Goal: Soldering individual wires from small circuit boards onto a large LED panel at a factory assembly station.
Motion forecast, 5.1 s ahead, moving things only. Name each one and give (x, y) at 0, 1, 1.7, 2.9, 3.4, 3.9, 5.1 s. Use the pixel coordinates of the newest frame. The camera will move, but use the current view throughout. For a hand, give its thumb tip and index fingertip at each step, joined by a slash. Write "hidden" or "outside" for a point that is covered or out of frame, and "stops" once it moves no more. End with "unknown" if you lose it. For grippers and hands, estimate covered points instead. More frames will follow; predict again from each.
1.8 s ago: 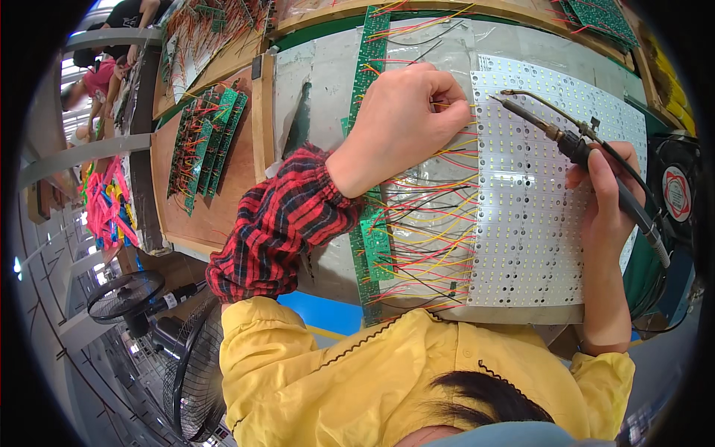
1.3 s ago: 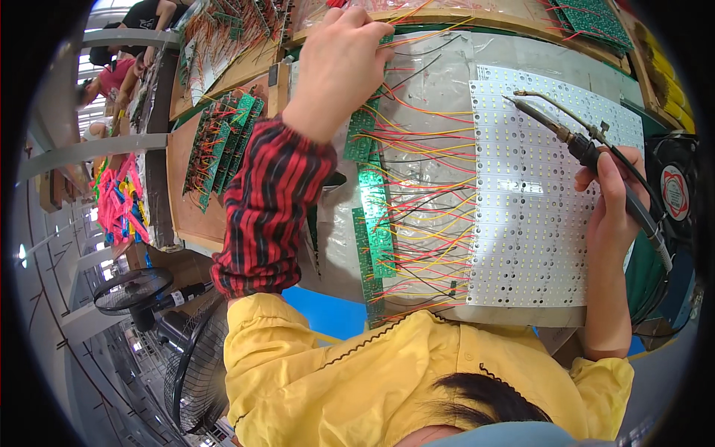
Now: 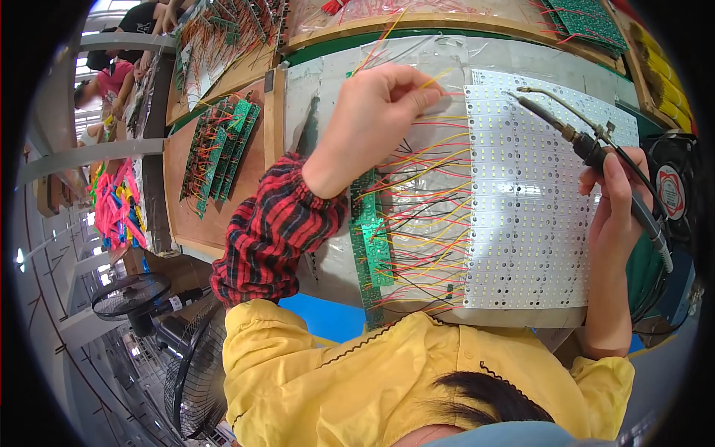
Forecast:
soldering iron with solder feed tube: (592, 153) (560, 150) (568, 138) (567, 137) (575, 138) (579, 133) (545, 126)
green circuit board strip with wires: (361, 151) (359, 116) (359, 116) (359, 116) (359, 116) (362, 163) (363, 147)
left hand: (433, 95)/(432, 92) (453, 112)/(443, 107) (441, 97)/(444, 93) (452, 106)/(448, 104) (396, 53)/(385, 40) (443, 93)/(447, 80) unknown
right hand: (611, 154)/(605, 156) (569, 148)/(570, 149) (582, 136)/(580, 140) (579, 140)/(578, 141) (592, 140)/(588, 140) (596, 135)/(591, 136) (554, 125)/(558, 125)

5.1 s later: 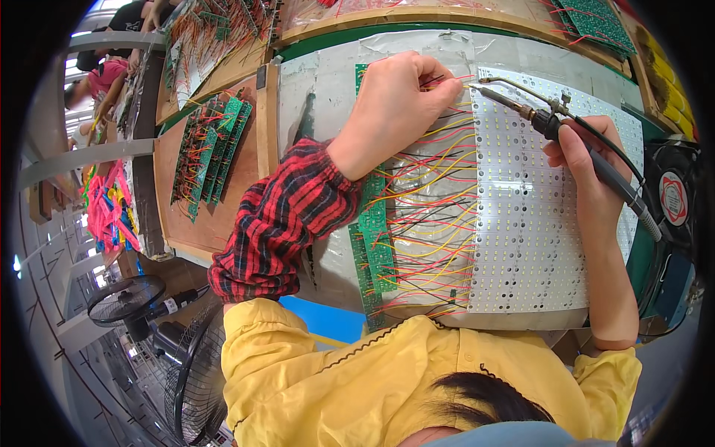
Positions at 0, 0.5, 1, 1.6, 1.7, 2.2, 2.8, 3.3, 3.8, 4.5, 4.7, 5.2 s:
soldering iron with solder feed tube: (555, 130) (576, 130) (558, 138) (581, 129) (595, 126) (578, 267) (594, 232) (643, 227) (632, 265) (599, 300) (596, 298) (579, 308)
large white LED panel: (542, 198) (542, 198) (542, 198) (542, 198) (542, 198) (554, 211) (563, 213) stops
green circuit board strip with wires: (219, 146) (219, 146) (219, 146) (219, 146) (219, 146) (219, 146) (221, 150) (106, 238) (414, 189) (417, 197) stops
right hand: (565, 130)/(568, 130) (590, 130)/(585, 132) (572, 138)/(574, 140) (594, 134)/(592, 128) (604, 146)/(605, 128) (540, 309)/(576, 278) (579, 231)/(594, 215) (636, 248)/(654, 234) (633, 282)/(640, 263) (608, 317)/(609, 294) (606, 316)/(607, 294) (589, 325)/(593, 304)

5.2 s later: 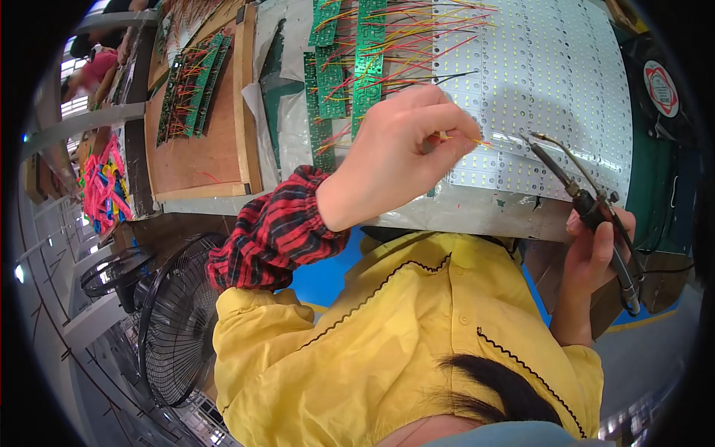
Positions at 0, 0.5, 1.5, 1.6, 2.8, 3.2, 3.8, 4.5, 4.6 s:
soldering iron with solder feed tube: (589, 210) (567, 201) (566, 206) (576, 206) (585, 192) (602, 172) stops
left hand: (462, 143)/(473, 136) (462, 136)/(461, 127) (458, 145)/(459, 138) (457, 145)/(458, 138) (455, 132)/(456, 129) (378, 81)/(376, 60) (380, 70)/(386, 56) (392, 71)/(386, 61) (395, 74)/(387, 63)
right hand: (605, 228)/(604, 207) (579, 209)/(584, 200) (579, 214)/(582, 204) (590, 215)/(592, 204) (605, 204)/(602, 188) (621, 189)/(615, 169) stops

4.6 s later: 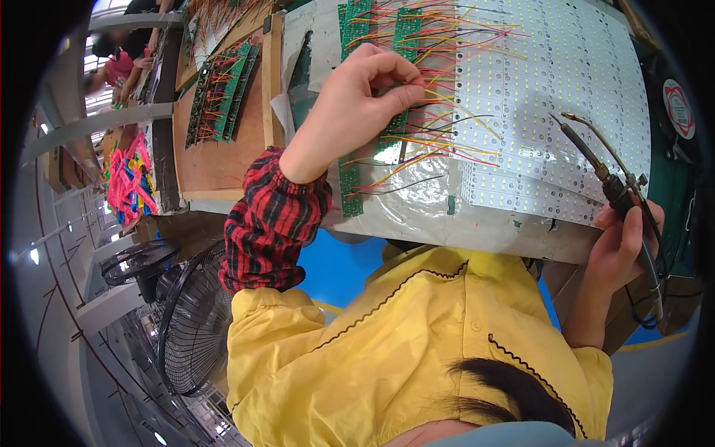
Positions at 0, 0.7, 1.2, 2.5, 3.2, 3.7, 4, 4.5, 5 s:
soldering iron with solder feed tube: (618, 194) (620, 198) (621, 198) (577, 200) (583, 211) (575, 208) (604, 201) (614, 195) (618, 195)
left hand: (417, 92)/(410, 80) (408, 102)/(403, 79) (407, 92)/(408, 82) (484, 136)/(481, 130) (478, 148)/(486, 143) (479, 149)/(480, 143) (480, 149)/(477, 143) (413, 71)/(412, 60) (487, 138)/(501, 126)
right hand: (635, 211)/(629, 194) (637, 216)/(631, 197) (637, 216)/(631, 197) (589, 210)/(597, 199) (600, 224)/(603, 212) (590, 216)/(595, 207) (625, 215)/(622, 199) (632, 213)/(627, 194) (636, 211)/(631, 195)

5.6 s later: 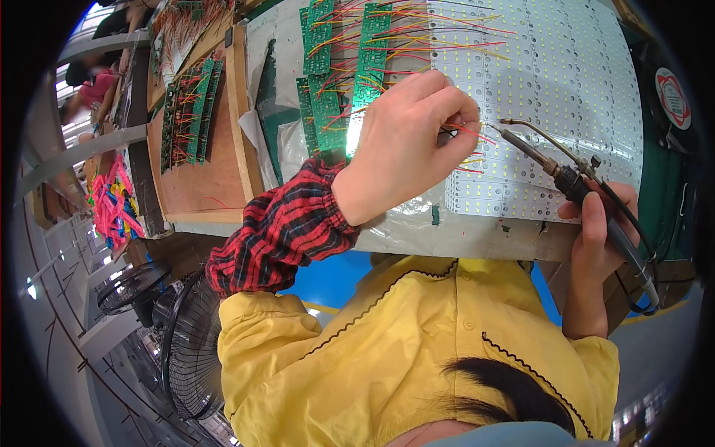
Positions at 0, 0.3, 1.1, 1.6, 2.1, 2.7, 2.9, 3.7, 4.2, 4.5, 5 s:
soldering iron with solder feed tube: (574, 187) (578, 186) (577, 196) (591, 195) (602, 190) (605, 187) (608, 187) (591, 179) (575, 168) (590, 171) (579, 179)
green circuit board strip with wires: (369, 80) (369, 80) (369, 80) (369, 80) (368, 91) (349, 132) (357, 126) (356, 106) stops
left hand: (461, 128)/(464, 118) (462, 126)/(463, 118) (462, 139)/(469, 130) (466, 134)/(469, 129) (395, 56)/(395, 43) (355, 77)/(350, 65) (385, 96)/(402, 74) (468, 111)/(463, 103) (466, 108)/(459, 102) (466, 108)/(462, 99) (465, 120)/(466, 109)
right hand: (593, 194)/(591, 183) (595, 197)/(592, 183) (592, 205)/(597, 194) (611, 210)/(608, 194) (622, 208)/(617, 190) (626, 207)/(618, 188) (630, 206)/(619, 186) (611, 192)/(611, 182) (590, 176)/(594, 166) (610, 185)/(607, 172) (599, 187)/(595, 176)

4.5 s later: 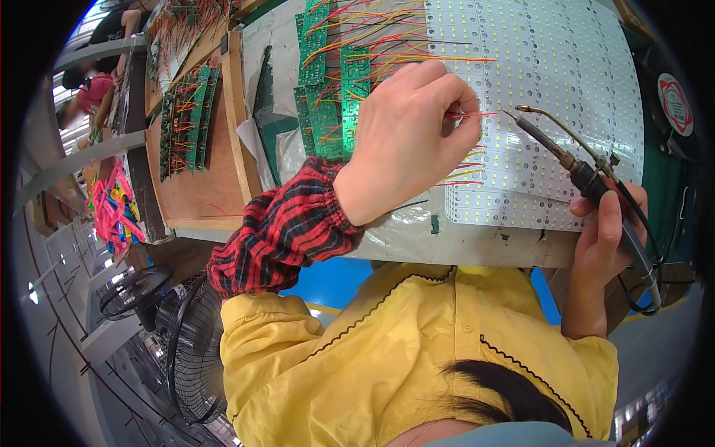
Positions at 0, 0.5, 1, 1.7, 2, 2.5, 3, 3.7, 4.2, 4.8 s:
soldering iron with solder feed tube: (589, 182) (577, 190) (583, 185) (602, 189) (603, 186) (598, 173) (576, 168) (582, 156) (583, 155) (629, 159)
left hand: (465, 117)/(461, 109) (464, 130)/(465, 120) (463, 129)/(461, 120) (371, 48)/(381, 40) (448, 101)/(468, 95) (457, 103)/(465, 96) (467, 110)/(460, 100) (462, 99)/(460, 91) (464, 96)/(459, 92) (332, 116)/(321, 104)
right hand: (608, 197)/(606, 182) (598, 199)/(594, 187) (602, 199)/(603, 186) (619, 207)/(615, 189) (624, 205)/(616, 188) (619, 186)/(613, 174) (593, 178)/(593, 168) (601, 161)/(597, 154) (599, 165)/(598, 153) (637, 182)/(639, 162)

